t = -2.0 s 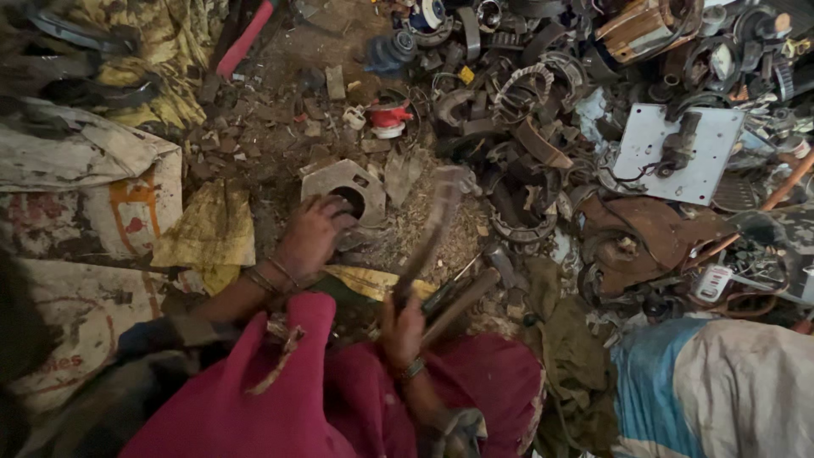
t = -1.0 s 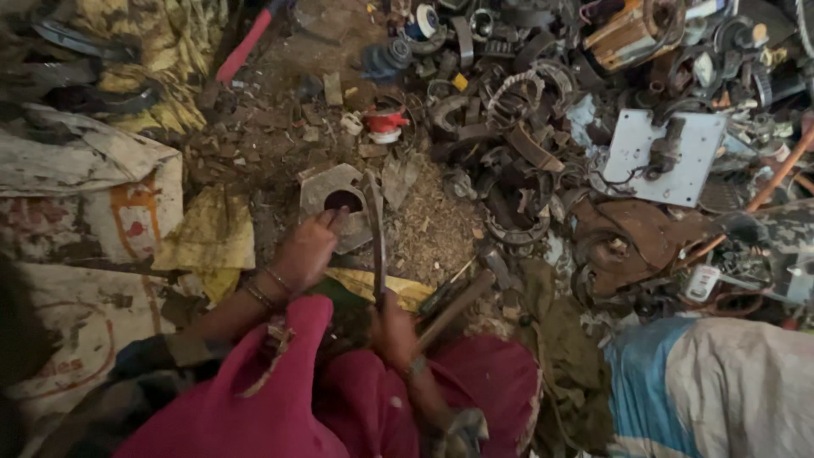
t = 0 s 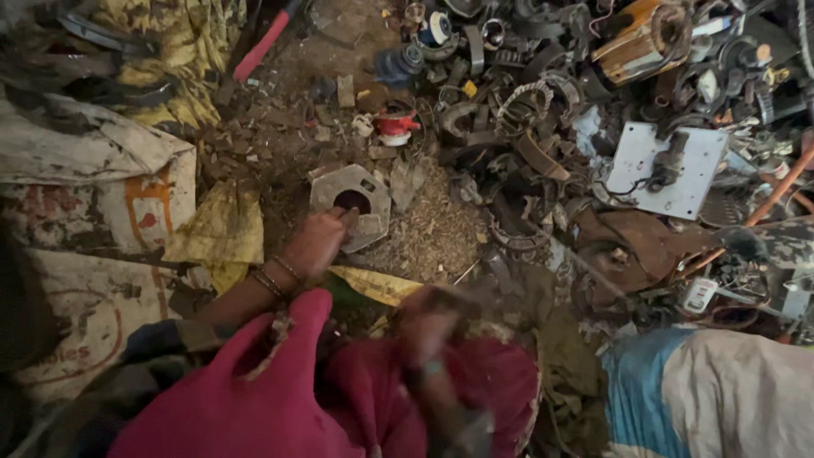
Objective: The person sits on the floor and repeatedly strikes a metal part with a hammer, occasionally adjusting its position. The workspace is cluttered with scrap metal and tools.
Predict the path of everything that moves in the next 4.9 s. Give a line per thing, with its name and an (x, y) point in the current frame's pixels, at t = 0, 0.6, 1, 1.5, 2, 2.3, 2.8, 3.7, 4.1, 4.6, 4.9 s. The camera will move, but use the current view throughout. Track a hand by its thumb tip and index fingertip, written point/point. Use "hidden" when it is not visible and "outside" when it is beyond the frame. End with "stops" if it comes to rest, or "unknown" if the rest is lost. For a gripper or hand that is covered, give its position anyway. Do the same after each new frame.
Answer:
curved metal chopping blade: (521, 274) (388, 253) (616, 364) (625, 345) (564, 262) (398, 226) (390, 235) (628, 360) (515, 234) (500, 209) (381, 229)
left hand: (339, 240)/(349, 212) (332, 240)/(348, 212) (335, 240)/(349, 217) (337, 244)/(348, 220) (339, 240)/(352, 217) (335, 237)/(349, 214) (337, 238)/(351, 215) (343, 246)/(353, 222) (339, 236)/(351, 217) (331, 243)/(322, 245) (336, 245)/(341, 230)
right hand: (412, 292)/(418, 287) (388, 302)/(392, 296) (454, 296)/(461, 290) (460, 303)/(468, 291) (453, 290)/(460, 286) (404, 284)/(409, 278) (393, 284)/(401, 274) (466, 302)/(454, 298) (433, 286)/(441, 286) (428, 279)/(441, 279) (384, 297)/(397, 294)

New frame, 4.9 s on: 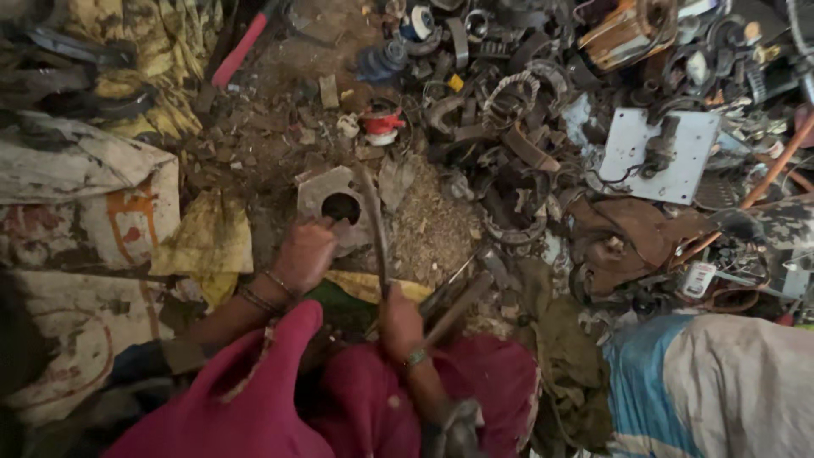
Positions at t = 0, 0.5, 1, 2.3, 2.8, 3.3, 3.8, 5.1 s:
curved metal chopping blade: (378, 233) (402, 232) (402, 241) (493, 221) (492, 235) (415, 230) (410, 243) (413, 246)
small curved metal brake shoe: (348, 233) (350, 232) (351, 238) (351, 233) (349, 235) (345, 227) (349, 236) (354, 262)
left hand: (332, 250)/(337, 235) (335, 251)/(331, 243) (327, 253)/(339, 228) (323, 247)/(341, 216) (329, 261)/(326, 256) (325, 249)/(330, 216) (312, 261)/(334, 217) (336, 282)/(329, 261)
right hand: (383, 300)/(397, 296) (394, 282)/(408, 273) (389, 294)/(399, 285) (422, 284)/(440, 281) (420, 292)/(433, 286) (391, 293)/(401, 287) (390, 288)/(400, 284) (379, 312)/(388, 298)

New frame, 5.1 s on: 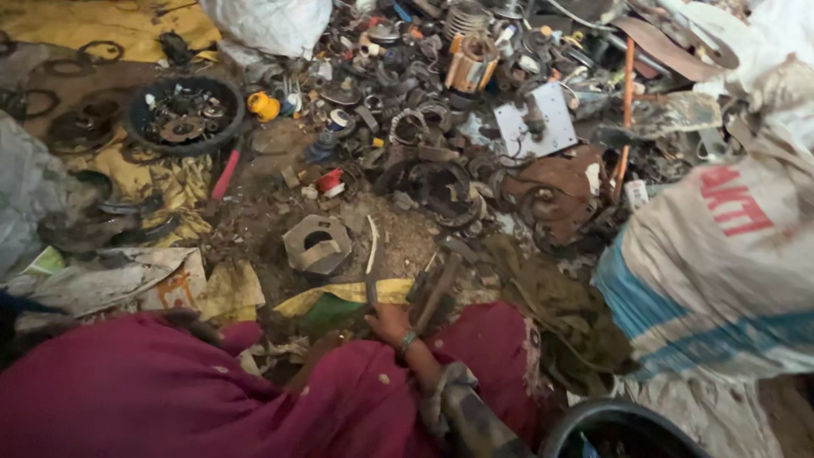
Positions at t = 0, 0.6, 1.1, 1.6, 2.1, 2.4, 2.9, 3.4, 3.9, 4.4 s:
curved metal chopping blade: (374, 258) (364, 275) (368, 269) (367, 264) (369, 265) (368, 258) (369, 259) (355, 246) (360, 245) (370, 246)
small curved metal brake shoe: (318, 252) (318, 252) (318, 252) (318, 252) (314, 259) (315, 255) (318, 256) (325, 259) (328, 256) (332, 263)
left hand: (306, 278)/(301, 271) (346, 302)/(337, 298) (235, 335)/(237, 316) (294, 277)/(312, 243) (309, 270)/(296, 241) (318, 278)/(305, 245) (311, 272)/(307, 246) (308, 271)/(312, 260) (309, 272)/(312, 248) (318, 265)/(319, 273)
right hand: (366, 319)/(372, 309) (367, 321)/(373, 315) (368, 311)/(373, 309) (370, 309)/(378, 307) (359, 322)/(378, 311) (362, 312)/(376, 308) (362, 301)/(362, 306) (355, 302)/(366, 299) (363, 306)/(373, 300) (367, 301)/(372, 296)

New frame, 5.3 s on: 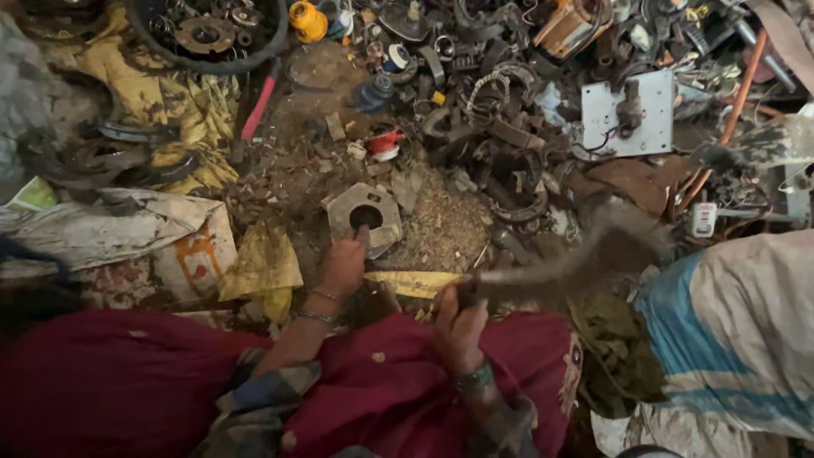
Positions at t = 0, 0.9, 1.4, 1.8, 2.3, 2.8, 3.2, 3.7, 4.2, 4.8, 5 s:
curved metal chopping blade: (566, 265) (463, 199) (458, 198) (423, 236) (429, 235) (426, 229) (402, 242) (408, 246) (410, 233) (446, 218) (435, 232)
left hand: (358, 248)/(364, 223) (359, 248)/(365, 228) (363, 245)/(362, 235) (359, 246)/(362, 233) (352, 245)/(354, 225) (358, 250)/(359, 233) (356, 253)/(355, 250) (366, 252)/(351, 269) (357, 249)/(359, 236) (350, 252)/(352, 233) (357, 242)/(353, 244)
right hand: (446, 290)/(450, 285) (438, 289)/(447, 281) (435, 288)/(445, 283) (419, 291)/(431, 284) (418, 290)/(428, 287) (418, 292)/(427, 291) (410, 292)/(421, 286) (412, 296)/(421, 295) (412, 290)/(421, 289) (427, 298)/(437, 294) (413, 300)/(422, 298)

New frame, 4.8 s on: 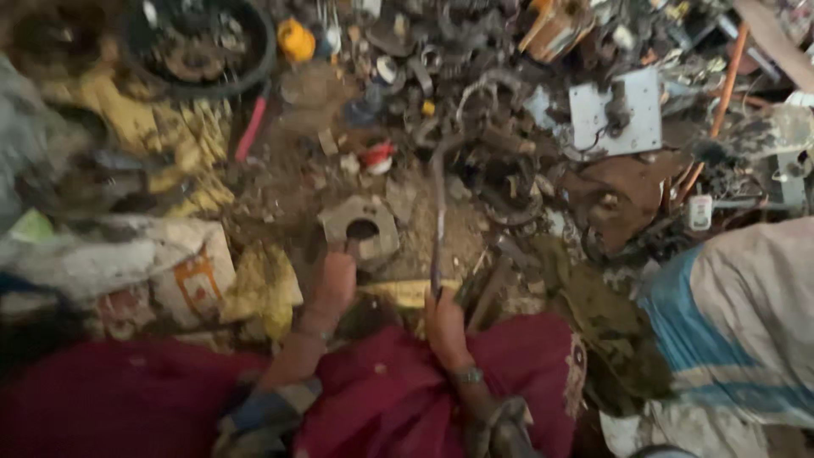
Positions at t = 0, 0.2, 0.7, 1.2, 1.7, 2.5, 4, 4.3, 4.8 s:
curved metal chopping blade: (440, 216) (431, 231) (411, 247) (409, 248) (407, 241) (397, 237) (399, 239) (450, 230) (442, 227)
small curved metal brake shoe: (365, 247) (369, 243) (366, 246) (361, 240) (355, 242) (365, 254) (375, 261) (372, 252) (374, 253)
left hand: (346, 257)/(347, 238) (353, 246)/(350, 247) (358, 264)/(356, 243) (359, 236)/(361, 237) (339, 226)/(337, 259) (355, 232)/(349, 259) (369, 243)/(355, 272) (366, 238)/(354, 265) (370, 243)/(356, 272)
right hand: (426, 297)/(436, 292) (412, 300)/(421, 298) (413, 296)/(420, 301) (406, 304)/(415, 303) (410, 287)/(405, 297) (404, 294)/(409, 289) (403, 293)/(413, 290) (417, 294)/(421, 292) (416, 290)/(421, 288)

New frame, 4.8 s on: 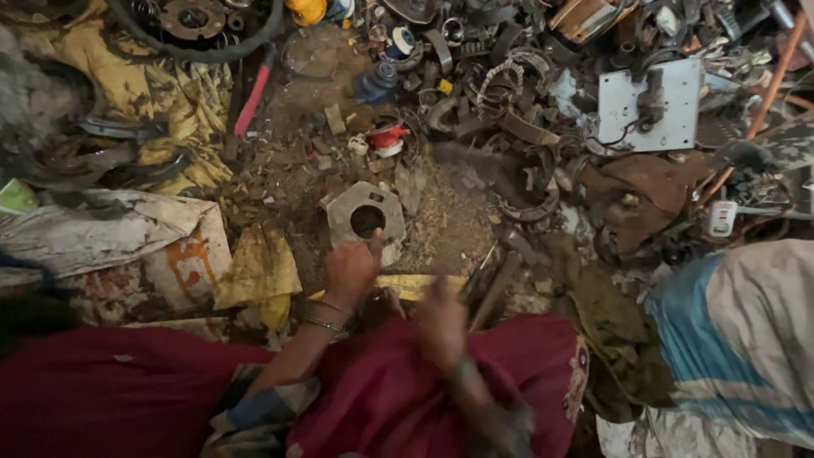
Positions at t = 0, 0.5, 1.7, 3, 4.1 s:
curved metal chopping blade: (455, 229) (450, 229) (409, 239) (398, 234) (419, 233)
right hand: (424, 292)/(429, 289) (414, 298)/(419, 290) (414, 299)/(424, 297) (405, 290)/(414, 291) (418, 297)/(426, 290)

